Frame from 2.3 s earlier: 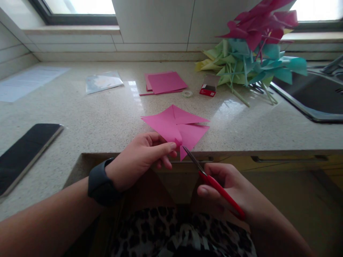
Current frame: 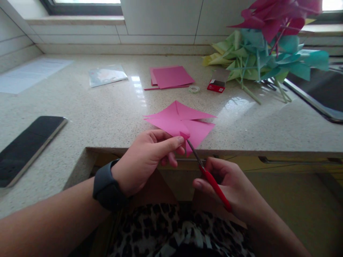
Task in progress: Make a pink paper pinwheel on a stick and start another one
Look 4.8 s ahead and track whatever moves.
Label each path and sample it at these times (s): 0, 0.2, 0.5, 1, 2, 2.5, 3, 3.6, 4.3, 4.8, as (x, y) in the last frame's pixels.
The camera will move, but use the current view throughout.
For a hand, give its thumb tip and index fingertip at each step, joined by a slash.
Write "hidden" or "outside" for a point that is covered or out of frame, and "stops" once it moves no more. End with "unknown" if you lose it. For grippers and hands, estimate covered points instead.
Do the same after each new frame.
pink paper square with diagonal cuts: (180, 122) (179, 121) (178, 121) (176, 121) (170, 120) (173, 120) (175, 122) (177, 122) (183, 125) (183, 125)
red-handled scissors: (205, 172) (203, 171) (202, 169) (200, 168) (194, 169) (202, 171) (200, 174) (202, 172) (210, 182) (226, 165)
left hand: (187, 138)/(183, 150) (186, 135)/(183, 148) (186, 135)/(183, 148) (184, 135)/(183, 147) (183, 132)/(181, 143) (180, 135)/(178, 147) (182, 138)/(177, 147) (183, 138)/(178, 148) (183, 141)/(177, 150) (178, 135)/(173, 148)
right hand: (189, 182)/(207, 183) (186, 179)/(205, 182) (186, 176)/(205, 181) (184, 176)/(204, 182) (179, 175)/(191, 180) (193, 189)/(201, 189) (191, 193)/(195, 187) (191, 191)/(202, 188) (199, 200)/(217, 196) (219, 179)/(218, 180)

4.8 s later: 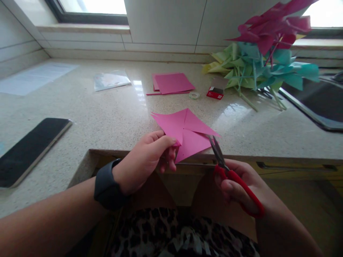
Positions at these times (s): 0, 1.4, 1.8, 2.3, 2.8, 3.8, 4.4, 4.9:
pink paper square with diagonal cuts: (184, 131) (179, 126) (186, 128) (195, 133) (198, 132) (196, 133) (194, 133) (193, 134)
red-handled scissors: (224, 169) (227, 172) (231, 163) (219, 154) (221, 150) (220, 151) stops
left hand: (179, 139)/(175, 152) (179, 156)/(181, 153) (183, 153)/(186, 150) (188, 158)/(193, 155) (191, 164)/(201, 159) (195, 159)/(188, 167) stops
right hand: (218, 183)/(217, 184) (212, 181)/(221, 187) (214, 170)/(218, 181) (196, 162)/(203, 162) (195, 161)/(202, 159) (196, 161)/(203, 156) (196, 155)/(201, 159) (193, 158)/(202, 160)

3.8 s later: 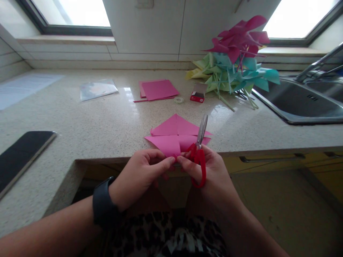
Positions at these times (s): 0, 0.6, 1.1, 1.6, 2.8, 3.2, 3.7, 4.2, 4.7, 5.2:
pink paper square with diagonal cuts: (177, 135) (175, 135) (175, 136) (174, 137) (173, 138) (172, 138) (172, 139) (170, 138) stops
red-handled scissors: (197, 149) (196, 149) (195, 149) (196, 150) (197, 187) (197, 187) (192, 186) (185, 184) stops
left hand: (177, 159)/(173, 168) (177, 159)/(174, 169) (177, 159)/(172, 168) (178, 160)/(172, 169) (175, 157)/(173, 167) (175, 156)/(172, 168) (173, 151)/(170, 163) (173, 150)/(168, 162) stops
right hand: (177, 160)/(184, 156) (176, 155)/(183, 158) (174, 158)/(184, 159) (177, 155)/(184, 161) (187, 205)/(198, 203) (185, 204)/(198, 202) (177, 197)/(188, 196) (170, 191)/(186, 197) (169, 190)/(182, 196) (168, 192)/(176, 194)

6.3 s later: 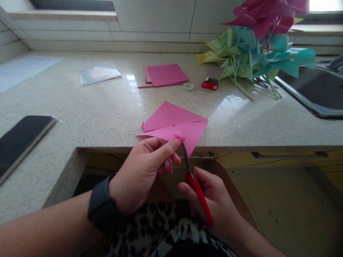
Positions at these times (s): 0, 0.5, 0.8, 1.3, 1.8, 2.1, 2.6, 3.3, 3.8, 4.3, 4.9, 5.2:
pink paper square with diagonal cuts: (174, 126) (173, 125) (180, 129) (180, 129) (179, 129) (182, 131) (185, 132) (184, 128) (185, 127) (184, 125) (178, 124) (179, 124)
red-handled scissors: (191, 178) (197, 185) (196, 185) (195, 184) (195, 184) (196, 184) (211, 206) (230, 177) (240, 167) (240, 171) (233, 172) (231, 173)
left hand: (182, 139)/(178, 154) (174, 137)/(171, 149) (177, 142)/(174, 158) (177, 143)/(173, 158) (177, 143)/(173, 157) (178, 144)/(174, 158) (175, 140)/(168, 153) (182, 149)/(179, 143) (185, 154)/(184, 146) (166, 139)/(161, 136) (188, 167)/(192, 143) (185, 157)/(187, 148)
right hand: (173, 188)/(180, 188) (178, 197)/(191, 199) (181, 208)/(193, 203) (181, 205)/(194, 201) (180, 203)/(194, 201) (179, 203)/(191, 201) (193, 229)/(214, 217) (214, 186)/(218, 191) (226, 172)/(231, 184) (226, 176)/(232, 186) (219, 178)/(223, 186) (214, 182)/(224, 188)

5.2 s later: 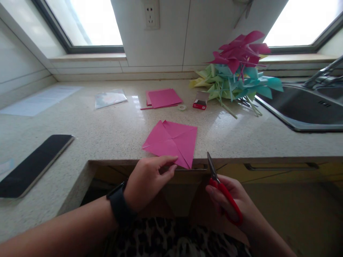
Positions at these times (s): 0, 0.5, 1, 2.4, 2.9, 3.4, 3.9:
pink paper square with diagonal cuts: (172, 140) (177, 141) (178, 141) (179, 144) (180, 145) (179, 146) (177, 145)
red-handled scissors: (215, 181) (220, 171) (203, 162) (201, 157) (204, 159) (202, 159) (208, 199)
left hand: (176, 167)/(179, 160) (179, 167)/(177, 164) (180, 169)/(178, 167) (184, 168)/(180, 176) (186, 171)/(184, 178) (184, 171)/(183, 180) (181, 166)/(180, 174)
right hand: (201, 190)/(211, 196) (201, 177)/(211, 186) (184, 169)/(194, 172) (182, 168)/(190, 166) (182, 171)/(193, 169) (184, 168)/(194, 171) (198, 216)/(212, 212)

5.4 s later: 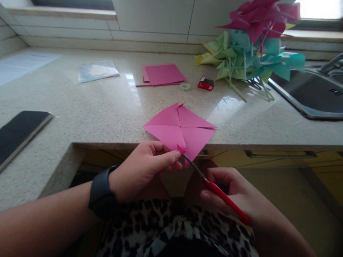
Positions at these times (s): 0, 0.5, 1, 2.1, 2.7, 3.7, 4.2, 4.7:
pink paper square with diagonal cuts: (181, 128) (181, 129) (180, 128) (173, 125) (170, 123) (174, 125) (177, 124) (179, 124)
red-handled scissors: (209, 184) (209, 184) (207, 185) (199, 182) (208, 177) (207, 172) (213, 165) (219, 161)
left hand: (185, 153)/(183, 162) (184, 153)/(183, 162) (183, 148)/(181, 159) (183, 144)/(180, 155) (174, 139)/(171, 150) (183, 156)/(185, 157) (183, 160)/(179, 152) (160, 135)/(155, 143)
right hand: (197, 201)/(214, 197) (197, 200)/(216, 197) (192, 196)/(210, 197) (185, 187)/(201, 196) (197, 186)/(217, 196) (195, 178)/(200, 185) (199, 170)/(210, 181) (208, 166)/(214, 177)

